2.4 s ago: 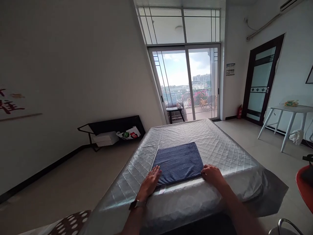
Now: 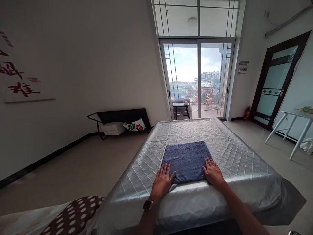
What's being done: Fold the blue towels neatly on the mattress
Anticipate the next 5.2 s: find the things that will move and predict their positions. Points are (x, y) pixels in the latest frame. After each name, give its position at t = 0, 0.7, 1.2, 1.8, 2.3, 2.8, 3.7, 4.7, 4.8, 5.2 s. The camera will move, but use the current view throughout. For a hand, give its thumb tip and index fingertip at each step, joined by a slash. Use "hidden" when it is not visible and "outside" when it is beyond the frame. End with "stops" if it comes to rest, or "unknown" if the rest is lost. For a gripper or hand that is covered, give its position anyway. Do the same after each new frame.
left hand: (174, 174)/(171, 165) (174, 172)/(168, 165) (201, 158)/(199, 152) (172, 158)/(174, 153) (172, 159)/(168, 154) (190, 154)/(192, 150) (175, 148)/(171, 146) (202, 156)/(202, 152) unknown
right hand: (203, 167)/(205, 159) (200, 156)/(202, 150) (201, 156)/(202, 150) (200, 154)/(202, 149) (198, 146)/(200, 142) (198, 147)/(199, 142) (199, 147)/(200, 142) (200, 153)/(200, 146) stops

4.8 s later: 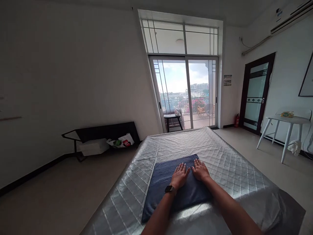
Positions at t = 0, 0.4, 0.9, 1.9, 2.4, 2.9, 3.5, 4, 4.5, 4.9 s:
right hand: (192, 167)/(194, 160) (192, 166)/(194, 160) (197, 184)/(198, 173) (195, 186)/(197, 175) (197, 185)/(198, 175) (192, 172)/(194, 164) (192, 173)/(194, 166) (192, 173)/(195, 165) (192, 165)/(193, 158) (190, 162)/(192, 156)

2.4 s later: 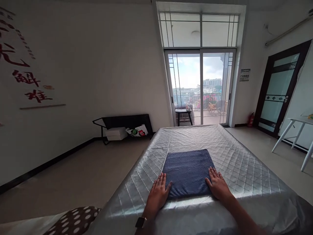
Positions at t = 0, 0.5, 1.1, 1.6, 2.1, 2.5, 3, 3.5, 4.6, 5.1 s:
left hand: (170, 182)/(166, 173) (168, 184)/(166, 176) (198, 169)/(199, 163) (179, 164)/(181, 159) (174, 163)/(173, 159) (173, 164)/(170, 159) (187, 157)/(185, 153) (187, 158)/(187, 154) (175, 155)/(171, 152) (200, 163)/(199, 157)
right hand: (206, 177)/(208, 168) (202, 164)/(204, 157) (202, 165)/(204, 159) (202, 165)/(205, 158) (202, 158)/(203, 152) (200, 154)/(202, 150) (200, 154)/(201, 150) (200, 154)/(201, 150) (201, 158)/(204, 153) (201, 159)/(203, 153)

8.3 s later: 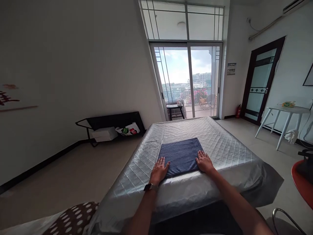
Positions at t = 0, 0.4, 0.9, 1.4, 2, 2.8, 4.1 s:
left hand: (168, 162)/(164, 158) (168, 162)/(164, 158) (196, 157)/(195, 152) (165, 168)/(164, 162) (161, 167)/(161, 169) (156, 180)/(156, 182) (157, 177)/(159, 178)
right hand: (196, 158)/(196, 152) (196, 158)/(197, 151) (197, 159)/(197, 152) (196, 158)/(197, 151) (197, 157)/(196, 151) (209, 167)/(205, 166) (208, 163)/(205, 166)

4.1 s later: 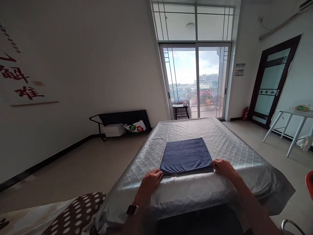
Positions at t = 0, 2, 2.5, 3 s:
dark navy blue towel: (186, 155) (178, 177) (171, 207) (186, 214)
left hand: (161, 174)/(163, 175) (125, 173)/(124, 170) unknown
right hand: (213, 164)/(210, 166) (226, 161)/(223, 158) (236, 176)/(231, 173) (211, 192)/(204, 190)

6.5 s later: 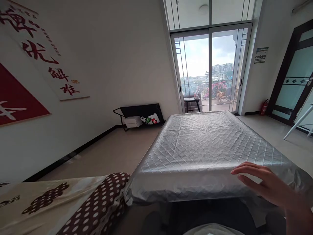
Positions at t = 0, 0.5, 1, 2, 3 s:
bright royal blue towel: hidden hidden (127, 156) (198, 161) (188, 157)
right hand: (238, 177)/(230, 176) (238, 178)/(229, 176) (243, 179)/(232, 175) (213, 175)/(209, 175) (205, 169)/(200, 164)

